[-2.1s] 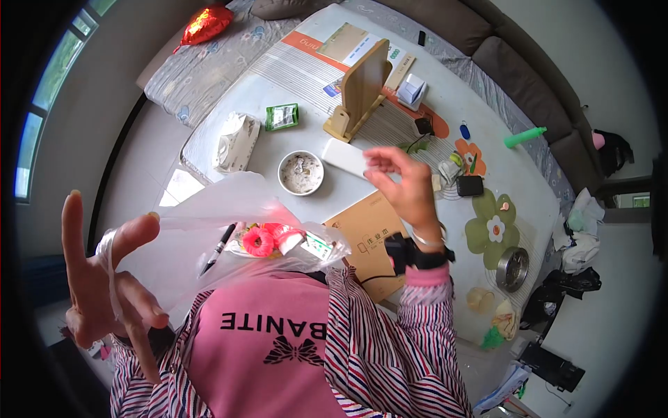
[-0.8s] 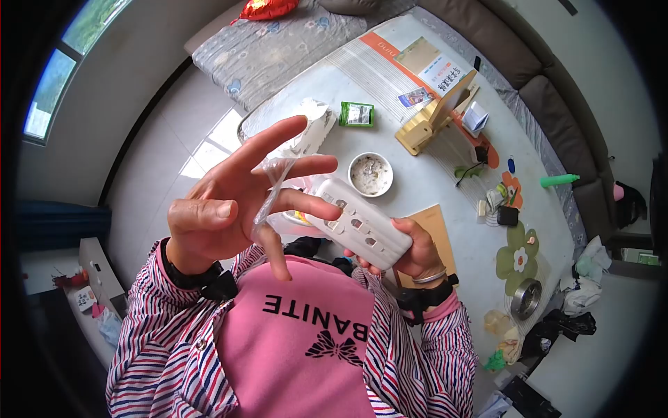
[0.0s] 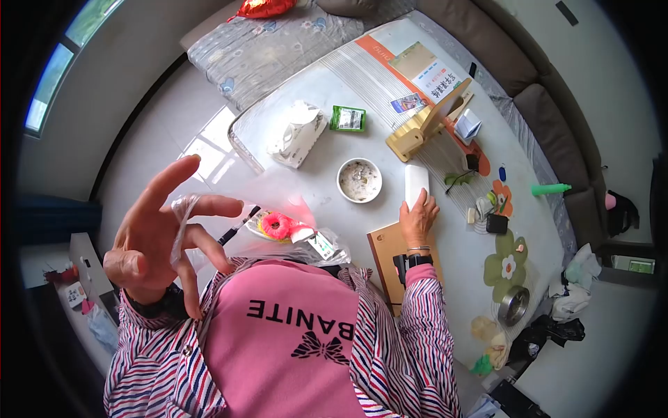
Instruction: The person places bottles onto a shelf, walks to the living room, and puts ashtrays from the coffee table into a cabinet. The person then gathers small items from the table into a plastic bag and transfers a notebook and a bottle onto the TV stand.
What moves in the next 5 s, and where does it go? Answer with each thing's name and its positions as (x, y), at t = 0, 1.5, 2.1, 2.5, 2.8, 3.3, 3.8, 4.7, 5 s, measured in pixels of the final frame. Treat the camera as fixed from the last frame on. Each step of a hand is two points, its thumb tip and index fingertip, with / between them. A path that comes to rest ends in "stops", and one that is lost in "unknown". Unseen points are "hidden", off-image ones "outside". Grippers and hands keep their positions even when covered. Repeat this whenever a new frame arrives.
translucent plastic bag with small items: (266, 222) (372, 175) (358, 165) stops
white rectangular power bank: (416, 185) (436, 197) (436, 197) (436, 197) (418, 186) (443, 206) (421, 230) (380, 227) (371, 227)
white round ashtray: (359, 181) (442, 270) (412, 247) (360, 215) (346, 205) (373, 204) (381, 234) (403, 222) (394, 220)
left hand: (147, 253)/(194, 151) (301, 87)/(327, 73) (407, 255)/(412, 194) (343, 216)/(367, 190) (329, 207)/(353, 176) (369, 174)/(384, 177) (396, 194)/(411, 196) (403, 213)/(407, 192) (402, 214)/(401, 189)
right hand: (406, 201)/(426, 188) (443, 284)/(442, 288) (432, 264)/(433, 266) (442, 224)/(441, 222) (407, 206)/(432, 197) (436, 221)/(437, 216) (398, 258)/(451, 238) (478, 264)/(484, 264) (515, 300)/(511, 288)

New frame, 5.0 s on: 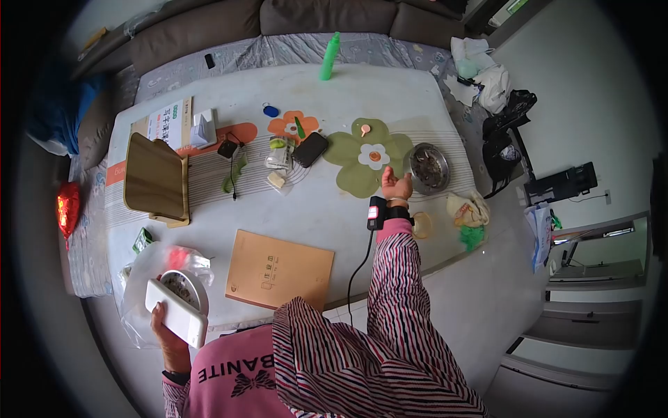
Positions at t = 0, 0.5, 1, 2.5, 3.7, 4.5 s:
white rectangular power bank: (176, 312) (191, 314) (196, 307) outside outside outside
white round ashtray: (184, 292) (197, 294) (210, 287) outside outside outside
round metal ashtray: (428, 167) (426, 168) (383, 122) outside outside outside
left hand: (160, 302)/(161, 277) (174, 306)/(177, 286) (182, 297)/(188, 276) outside outside outside
right hand: (410, 168)/(392, 166) (417, 170)/(408, 173) (377, 150)/(369, 157) outside outside outside

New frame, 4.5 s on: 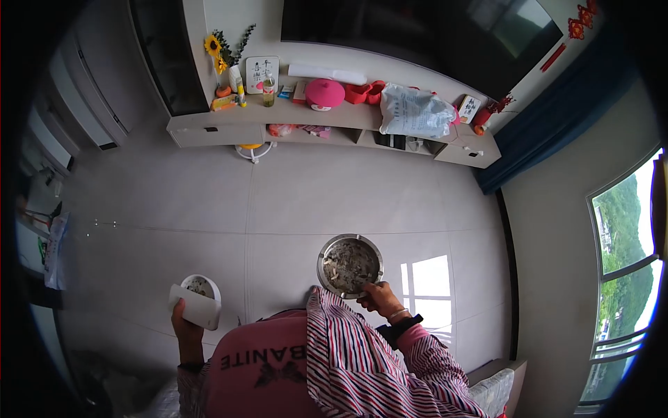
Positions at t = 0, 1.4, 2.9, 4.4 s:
white rectangular power bank: (194, 306) (306, 201) (316, 211) (312, 145)
white round ashtray: (200, 291) (311, 198) (318, 206) (321, 213)
round metal ashtray: (350, 265) (327, 144) (323, 128) (323, 128)
left hand: (178, 297)/(187, 284) (307, 199)/(306, 206) (312, 209)/(312, 216) (322, 213)/(317, 214)
right hand: (363, 282)/(360, 289) (342, 149)/(341, 152) (322, 192)/(322, 194) (337, 153)/(338, 146)

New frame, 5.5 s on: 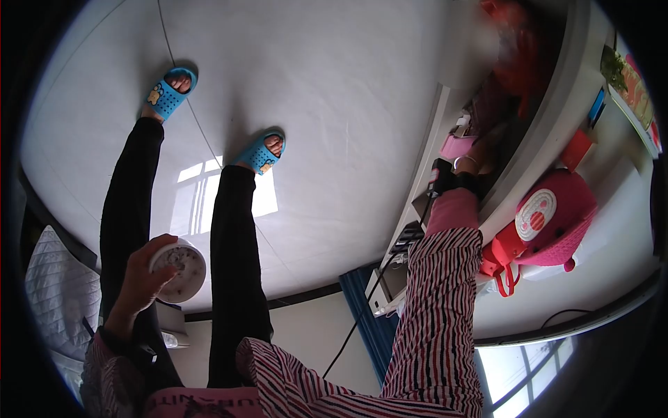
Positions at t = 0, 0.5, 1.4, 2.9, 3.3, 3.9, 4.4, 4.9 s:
white round ashtray: (177, 272) (173, 264) (499, 115) hidden hidden hidden hidden hidden
left hand: (173, 269)/(173, 238) (159, 252)/(165, 223) (159, 256)/(168, 230) (95, 378)/(100, 371) (84, 383)/(97, 383) (82, 357)/(82, 353) (72, 368)/(71, 364) unknown
right hand: (489, 132)/(484, 150) (197, 269)/(196, 256) (497, 118)/(495, 114) (311, 319)/(317, 286) (176, 381)/(209, 385) unknown

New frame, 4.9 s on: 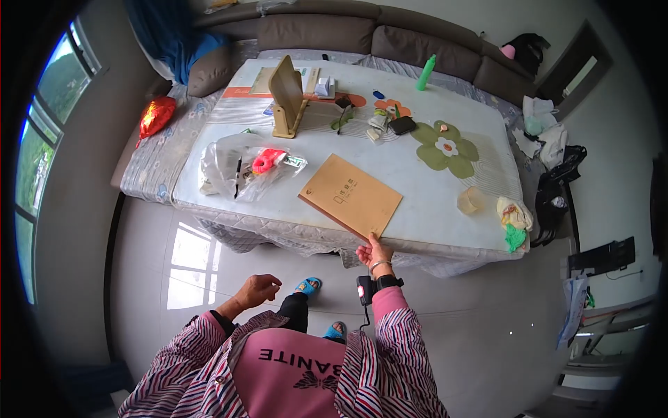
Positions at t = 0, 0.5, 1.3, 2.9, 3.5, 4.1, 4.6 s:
brown notebook: (351, 198) (382, 237) (327, 237) outside outside outside (339, 360)
left hand: (277, 285)/(279, 283) (299, 221)/(310, 241) (293, 210)/(305, 208) unknown
right hand: (371, 230)/(366, 241) (421, 277)/(421, 260) (360, 280)/(360, 271) outside outside outside outside

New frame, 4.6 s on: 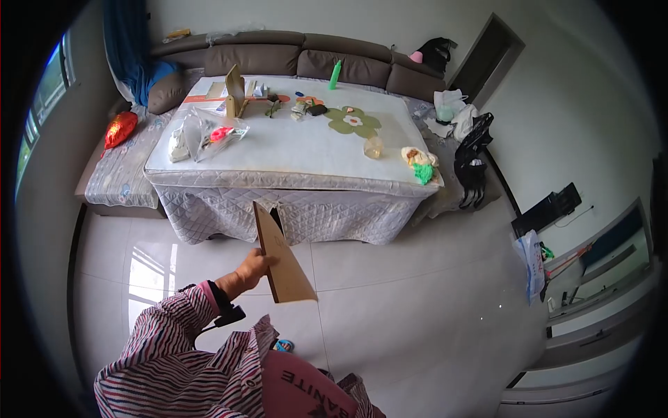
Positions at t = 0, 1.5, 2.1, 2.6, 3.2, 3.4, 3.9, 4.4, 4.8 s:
brown notebook: (282, 259) (291, 148) stops
green item in blister pack: (299, 108) (299, 108) (297, 107) (275, 109) (324, 118) (334, 119) (325, 123) (323, 113) (326, 129)
black rectangular case: (317, 110) (317, 110) (317, 110) (315, 113) (334, 118) (343, 117) (337, 121) (332, 112) (337, 127)
left hand: (279, 257)/(282, 254) (300, 106)/(297, 101) (299, 108)/(294, 102) (281, 105)/(279, 106) (321, 114)/(321, 115) (301, 115)/(293, 112) (298, 118)/(291, 118) (313, 108)/(317, 109) (279, 100)/(277, 90)
right hand: (368, 403)/(365, 401) (371, 152)/(369, 156) (327, 115)/(326, 114) (319, 112)/(314, 104) (331, 111)/(329, 115) (340, 110)/(339, 113) (334, 115)/(333, 118) (329, 105)/(327, 109) (332, 122)/(331, 125)

